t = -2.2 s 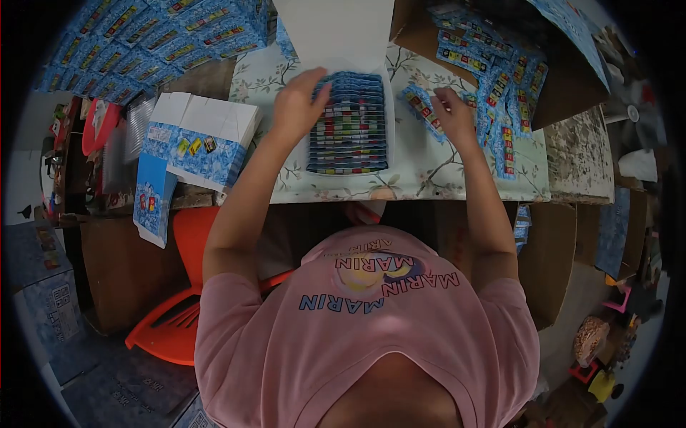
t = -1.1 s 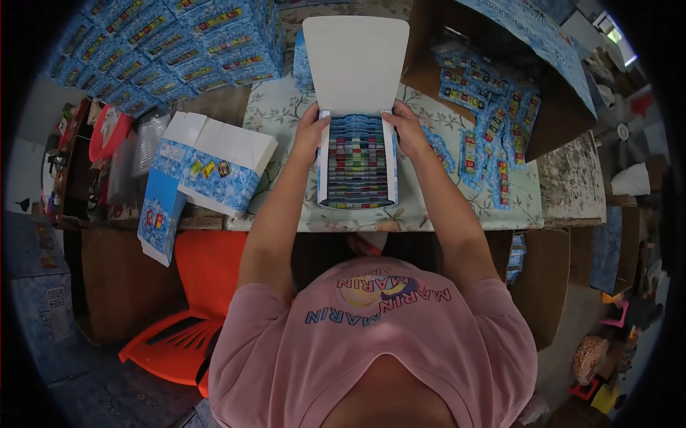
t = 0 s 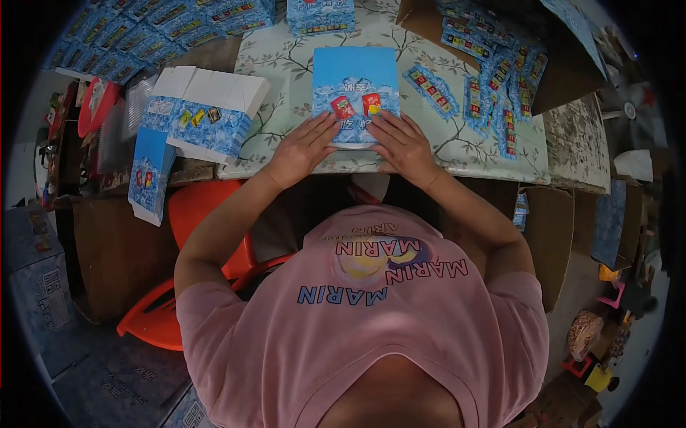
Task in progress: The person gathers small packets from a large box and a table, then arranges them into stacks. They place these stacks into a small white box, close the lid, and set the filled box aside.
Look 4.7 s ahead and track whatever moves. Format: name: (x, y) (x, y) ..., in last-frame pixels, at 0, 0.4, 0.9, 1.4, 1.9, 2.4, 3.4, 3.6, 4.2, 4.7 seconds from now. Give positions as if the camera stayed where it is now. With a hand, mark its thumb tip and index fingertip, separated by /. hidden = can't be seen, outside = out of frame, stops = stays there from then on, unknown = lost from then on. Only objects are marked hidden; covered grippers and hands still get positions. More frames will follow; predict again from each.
blue printed display box with white interior: (356, 96) (356, 97) (356, 96) (355, 96) (357, 96) outside outside stops
large brown cardboard carton: (541, 241) (541, 241) (541, 241) (541, 241) (541, 241) (541, 241) (541, 241) (541, 241) (545, 256) (513, 233)
left hand: (331, 148)/(339, 125) (340, 142)/(343, 121) (346, 139)/(354, 114) (334, 148)/(342, 129) (333, 129)/(319, 106) outside (237, 142)/(220, 133) (236, 143)/(219, 129) (423, 158)/(437, 137) (496, 182)/(512, 171)
right hand: (375, 146)/(370, 126) (367, 141)/(365, 121) (367, 135)/(364, 120) (385, 147)/(379, 127) (384, 118)/(390, 97) outside (378, 113)/(371, 104) (394, 119)/(392, 111) (476, 262)/(478, 267) (487, 195)/(493, 199)

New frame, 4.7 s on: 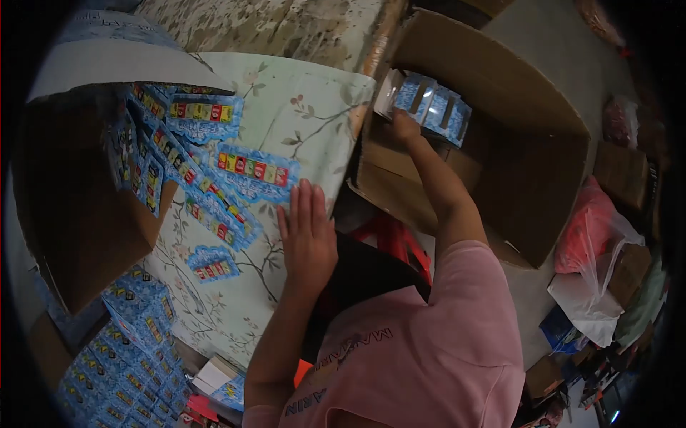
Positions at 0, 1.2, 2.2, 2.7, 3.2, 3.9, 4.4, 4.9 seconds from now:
fanned bundle of nested blue boxes: (429, 107) (498, 229) (184, 395) (215, 401) (186, 376) (207, 413) (201, 413) (201, 413)
blue printed display box with white interior: hidden (521, 126) (183, 416) (176, 417) (89, 415) (198, 338) (210, 333) (213, 346)
left hand: (330, 222)/(317, 188) (346, 255)/(307, 215) (225, 390)/(216, 380) (239, 403)/(225, 396) (214, 409)/(206, 403) outside/(237, 426) (219, 371)/(205, 366) (227, 377)/(209, 370)
right hand: (384, 125)/(394, 111) (601, 208)/(589, 217) outside/(219, 427) outside unknown

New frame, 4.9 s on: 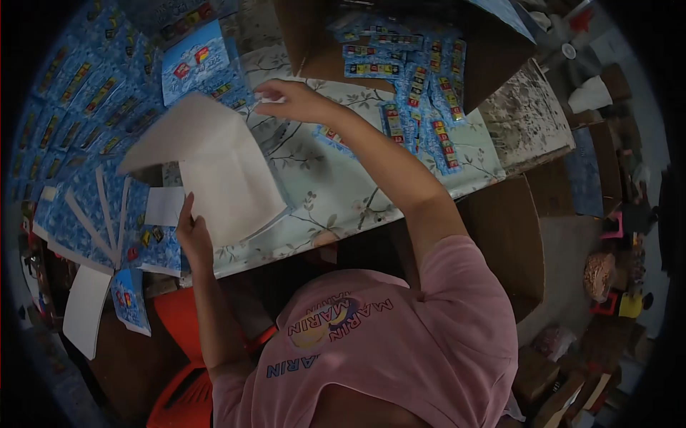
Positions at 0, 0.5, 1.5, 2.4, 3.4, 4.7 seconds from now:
stack of small blue packets: hidden (381, 161) (356, 179) (346, 175) (363, 184) (363, 176)
left hand: (198, 219)/(192, 192) (348, 211)/(346, 182) (349, 200)/(332, 182) (336, 196)/(325, 183) (343, 194)/(339, 185) (344, 196)/(338, 159)
right hand: (260, 108)/(262, 87) (368, 119)/(378, 97) (354, 154)/(365, 138) (322, 102)/(325, 93) (364, 142)/(367, 138) (353, 107)/(354, 96)

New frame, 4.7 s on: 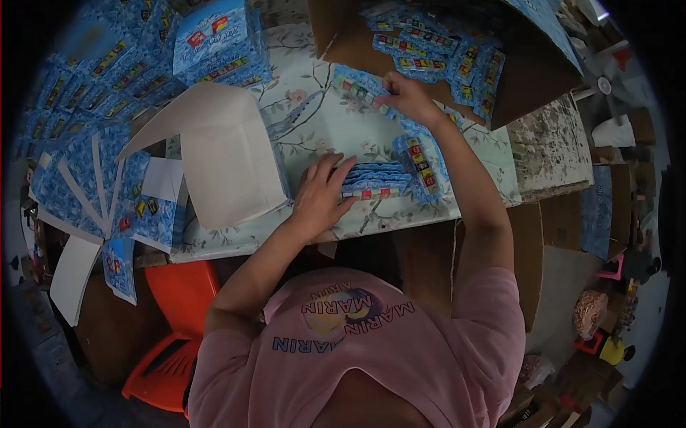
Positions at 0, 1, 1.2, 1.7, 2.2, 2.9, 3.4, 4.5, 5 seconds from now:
blue printed display box with white interior: (233, 164) (244, 175) (236, 166) (238, 158) (216, 162) stops
stack of small blue packets: (375, 180) (198, 184) (230, 199) (253, 202) (224, 199) stops
stack of small blue packets: hidden hidden hidden hidden (401, 165) (401, 165) (388, 182) (305, 212) (294, 210)
left hand: (351, 197)/(351, 156) (192, 207)/(196, 191) (195, 207)/(197, 191) (188, 203)/(192, 193) (184, 216)/(157, 204) (365, 171)/(354, 137) (382, 185)/(382, 151) (312, 207)/(300, 188) (307, 182)/(302, 176)
right hand: (376, 101)/(379, 89) (232, 196)/(227, 155) (264, 204)/(247, 171) (215, 203)/(235, 189) (449, 154)/(465, 145) (464, 46)/(483, 50) (398, 101)/(416, 71) (330, 131)/(346, 120) (443, 145)/(439, 127)

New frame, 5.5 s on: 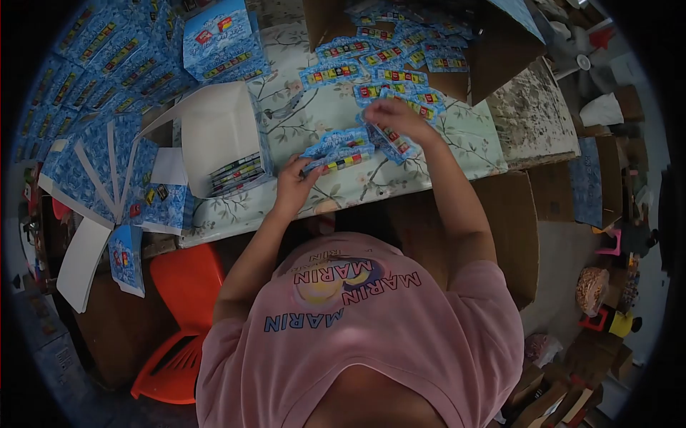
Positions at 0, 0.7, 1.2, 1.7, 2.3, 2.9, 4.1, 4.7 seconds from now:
stack of small blue packets: (339, 151) (354, 152) (338, 144) (331, 145) (329, 147) (263, 115) (232, 152) (232, 152)
stack of small blue packets: hidden hidden hidden hidden hidden hidden (368, 134) (369, 153)
left hand: (319, 171)/(315, 164) (330, 160)/(328, 153) (315, 157)/(312, 153) (313, 165)/(311, 157) (315, 172)/(311, 165) (194, 184)/(175, 176) (298, 167)/(293, 143) (365, 139)/(362, 116)
right hand: (369, 121)/(365, 114) (376, 134)/(373, 127) (338, 62)/(343, 46) (328, 95)/(330, 94) (323, 109)/(325, 101) (285, 136)/(293, 96) (399, 85)/(408, 75) (402, 42)/(414, 33)

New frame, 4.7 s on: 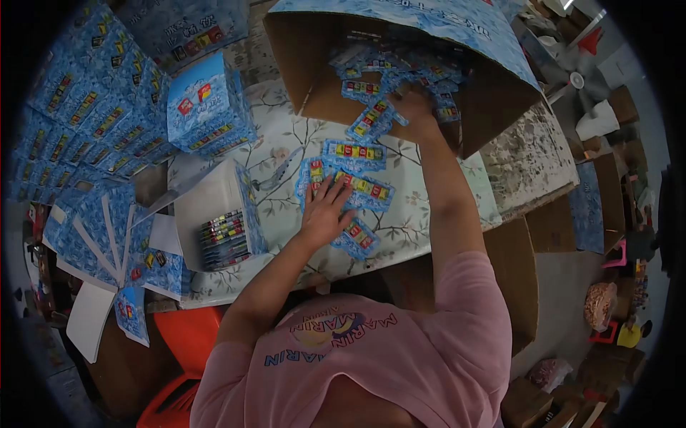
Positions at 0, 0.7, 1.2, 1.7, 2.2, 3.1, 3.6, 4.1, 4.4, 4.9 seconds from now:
stack of small blue packets: (352, 233) (312, 239) (313, 241) (310, 230) (330, 235) (334, 252) (332, 231) (329, 238) (313, 242) (173, 223)
left hand: (350, 212)/(347, 187) (308, 205)/(289, 180) (307, 254)/(303, 245) (311, 228)/(306, 215) (311, 233)/(308, 221) (318, 250)/(316, 240) (321, 239)/(320, 228) (319, 247)/(317, 235) (324, 241)/(287, 212) (217, 235)/(209, 223)
right hand: (387, 97)/(400, 84) (359, 196)/(368, 181) (336, 227)/(351, 219) (351, 181)/(350, 169) (347, 173)/(350, 163) (357, 161)/(366, 145) (375, 205)/(373, 203) (324, 200)/(330, 188) (340, 251)/(328, 214) (212, 225)/(198, 179)

